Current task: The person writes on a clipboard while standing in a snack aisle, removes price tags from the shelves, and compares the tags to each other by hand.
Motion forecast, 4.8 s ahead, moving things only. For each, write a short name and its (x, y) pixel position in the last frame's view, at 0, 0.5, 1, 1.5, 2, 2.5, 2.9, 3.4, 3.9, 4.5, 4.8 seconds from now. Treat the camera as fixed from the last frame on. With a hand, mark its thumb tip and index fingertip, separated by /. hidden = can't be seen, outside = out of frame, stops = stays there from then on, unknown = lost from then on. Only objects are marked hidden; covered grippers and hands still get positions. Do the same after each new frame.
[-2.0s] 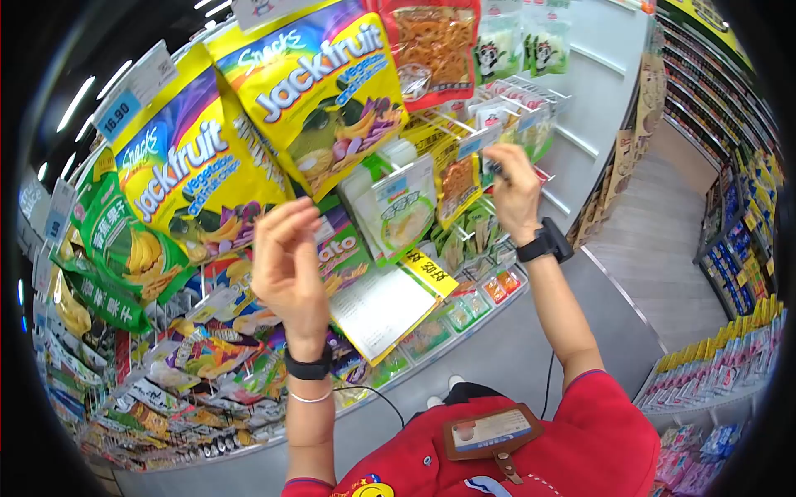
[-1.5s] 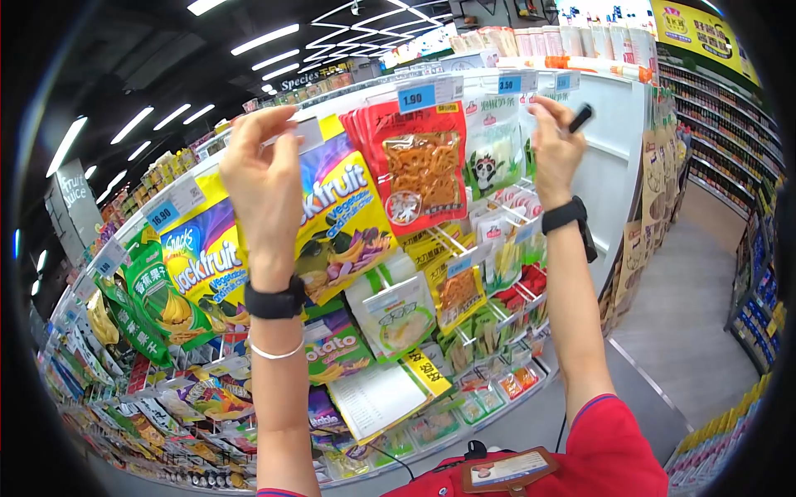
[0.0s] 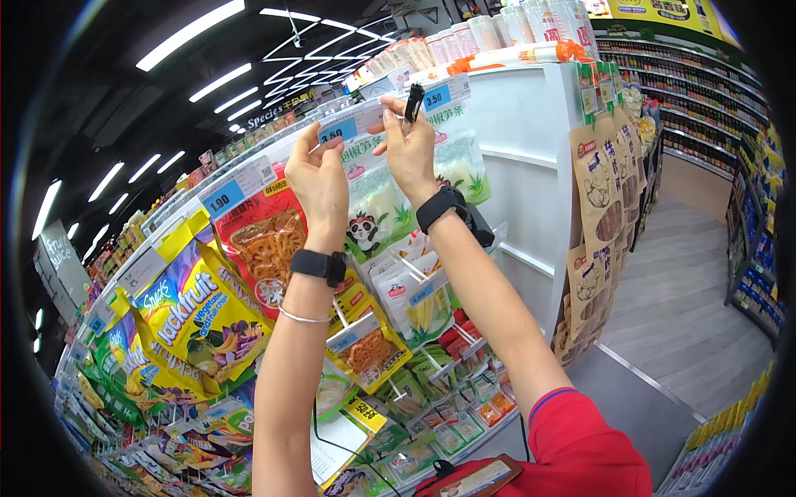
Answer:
black pen: (413, 104) (421, 108) (502, 81) (481, 75) (466, 192) (443, 308) (439, 311) (442, 310) (431, 302) (137, 260) (136, 273)
small blue price tag in clear holder: (429, 288) (429, 288) (429, 288) (429, 288) (429, 288) (443, 280) (450, 277) (444, 277) hidden hidden hidden
left hand: (333, 148)/(322, 123) (332, 160)/(325, 140) (312, 186)/(313, 160) (150, 233)/(150, 208) (123, 289)/(128, 266) (408, 335)/(396, 310) (422, 326)/(407, 299) (421, 324)/(407, 303) (245, 359)/(219, 344) (133, 299)/(120, 288) (121, 288)/(122, 288)
right hand: (385, 112)/(380, 108) (391, 114)/(383, 116) (477, 93)/(478, 79) (465, 89)/(466, 81) (476, 114)/(471, 104) (445, 288)/(432, 281) (445, 292)/(429, 282) (448, 297)/(435, 289) (417, 287)/(407, 277) (148, 265)/(136, 253) (138, 274)/(135, 266)

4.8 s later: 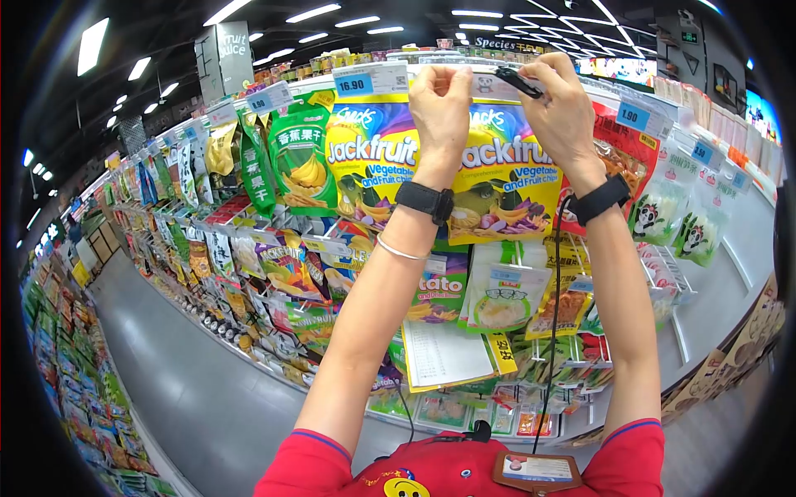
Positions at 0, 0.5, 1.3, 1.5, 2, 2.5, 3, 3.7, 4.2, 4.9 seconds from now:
black pen: (519, 82) (522, 67) (587, 224) (598, 210) (601, 206) (599, 209) (599, 208) (606, 157) (595, 140) (612, 119)
blue and white 3.50 price tag: (488, 84) (495, 87) (540, 201) (534, 201) (529, 197) (529, 201) (528, 202) (553, 187) (558, 185) (572, 117)
left hand: (464, 74)/(461, 76) (463, 86)/(462, 81) (524, 183)/(528, 188) (525, 202)/(528, 197) (522, 205)/(525, 199) (523, 209)/(525, 202) (517, 207)/(523, 204) (536, 190)/(543, 192) (537, 188)/(546, 190) (481, 94)/(466, 81)
right hand: (525, 86)/(525, 77) (528, 84)/(531, 72) (562, 204)/(560, 192) (567, 198)/(564, 186) (569, 200)/(565, 199) (568, 202)/(563, 206) (570, 203)/(564, 207) (569, 174)/(562, 146) (557, 170)/(539, 134) (573, 132)/(566, 120)

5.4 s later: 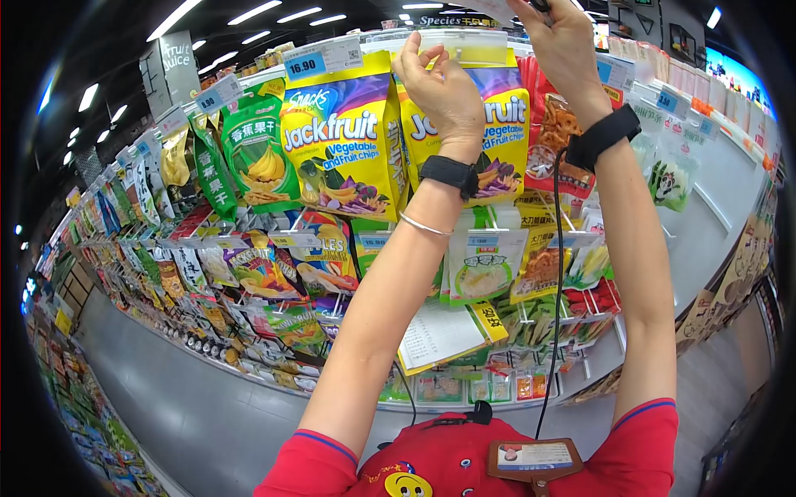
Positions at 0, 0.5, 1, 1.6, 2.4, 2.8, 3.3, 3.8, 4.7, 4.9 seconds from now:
black pen: (540, 5) (489, 21) (530, 35) (299, 238) (309, 268) (308, 277) (399, 269) (473, 396) (434, 475) (432, 481)
blue and white 3.50 price tag: (488, 9) (461, 41) (450, 48) hidden hidden hidden hidden hidden hidden hidden
yellow and white price tag in clear holder: hidden hidden (274, 249) (277, 243) (286, 238) (289, 235) (291, 239) hidden hidden hidden
left hand: (446, 57)/(420, 35) (425, 50)/(419, 52) (418, 100)/(412, 90) (278, 246)/(270, 235) (274, 242)/(273, 242) (273, 240)/(272, 239) (338, 258)/(339, 249) (327, 383)/(330, 378) (425, 475)/(435, 480) (425, 486)/(432, 492)
right hand: (514, 1)/outside (495, 28)/(483, 16) (514, 40)/(502, 22) (316, 240)/(303, 228) (324, 258)/(304, 243) (322, 272)/(305, 253) (414, 274)/(401, 252) (473, 397)/(466, 384) (430, 478)/(431, 475) (429, 482)/(430, 480)

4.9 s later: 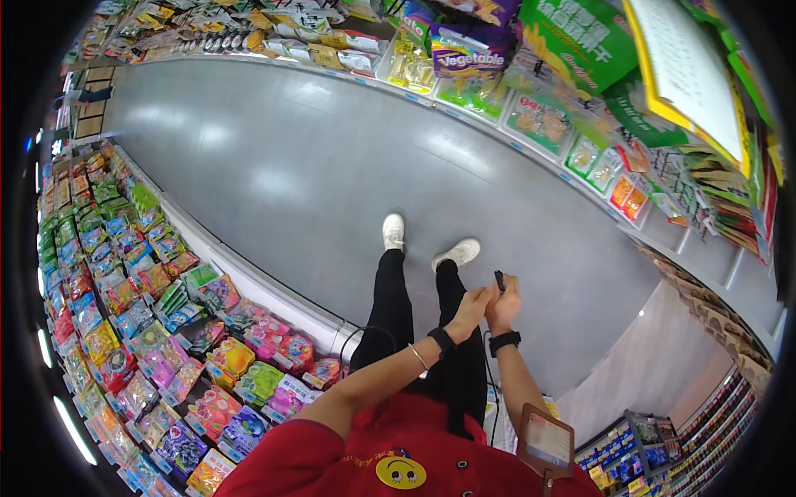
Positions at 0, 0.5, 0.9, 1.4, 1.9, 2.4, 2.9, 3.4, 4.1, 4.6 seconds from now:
black pen: (500, 281) (448, 276) hidden hidden hidden (330, 25) (320, 27) (323, 30) (321, 39) (312, 20)
left hand: (490, 289)/(493, 302) (424, 290)/(416, 298) (391, 316)/(384, 318) (385, 323)/(384, 324) (357, 253)/(361, 257) (300, 39)/(302, 33) (308, 28)/(307, 16) (311, 22)/(304, 19) (312, 25)/(306, 18) (303, 20)/(303, 12)
right hand: (495, 282)/(498, 276) (434, 271)/(439, 283) (382, 290)/(390, 295) (383, 304)/(388, 306) (403, 214)/(407, 215) (324, 27)/(328, 24) (328, 29)/(321, 13) (329, 34)/(325, 22) (331, 45)/(325, 24) (321, 27)/(316, 7)

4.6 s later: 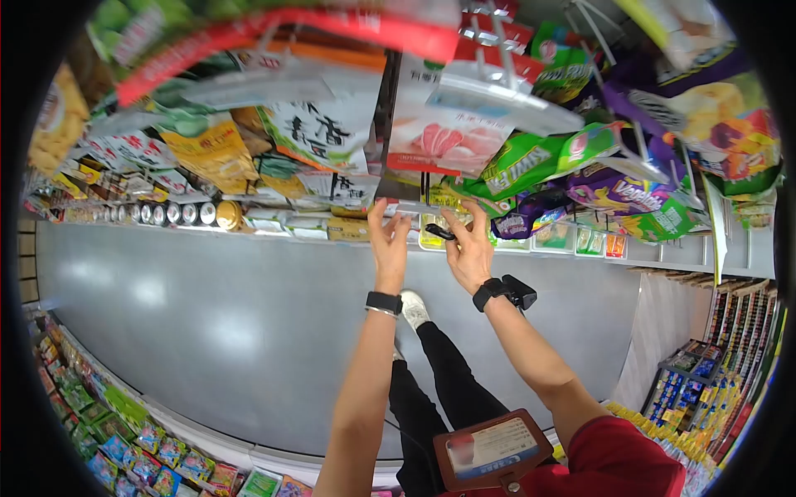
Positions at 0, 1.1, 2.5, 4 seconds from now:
black pen: (439, 231) (452, 350) hidden hidden
left hand: (402, 222)/(386, 204) (330, 450)/(331, 456) (704, 308)/(704, 309) (711, 301)/(700, 301)
right hand: (457, 243)/(447, 213) (449, 367)/(461, 364) (575, 435)/(572, 439) (592, 435)/(584, 437)

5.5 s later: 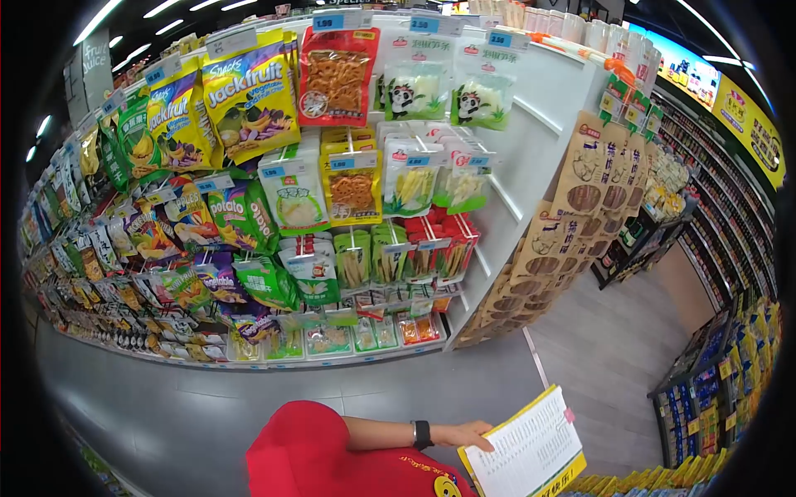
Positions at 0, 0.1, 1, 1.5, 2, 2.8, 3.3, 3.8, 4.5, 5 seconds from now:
black pen: hidden hidden (671, 364) (648, 372) (657, 302) (616, 206) (590, 165) (554, 102) (503, 74) (458, 82)
yellow clipboard with paper: (526, 450) (548, 449) (639, 355) (631, 319) (639, 265) (592, 186) (560, 146) (517, 132) (477, 106) (444, 95)
left hand: (493, 449)/(503, 443) (517, 455)/(524, 450) (609, 376)/(603, 371) (601, 331)/(601, 329) (625, 275)/(622, 276) (585, 192)/(580, 196) (556, 161)/(553, 163) (518, 146)/(513, 148) (479, 116)/(476, 117) (451, 106)/(448, 108)
right hand: (522, 469)/(521, 469) (548, 463)/(544, 463) (665, 351)/(658, 348) (645, 356)/(642, 356) (655, 291)/(650, 296) (612, 201)/(610, 203) (585, 160)/(584, 161) (559, 102)/(558, 100) (513, 74)/(513, 73) (455, 82)/(455, 82)

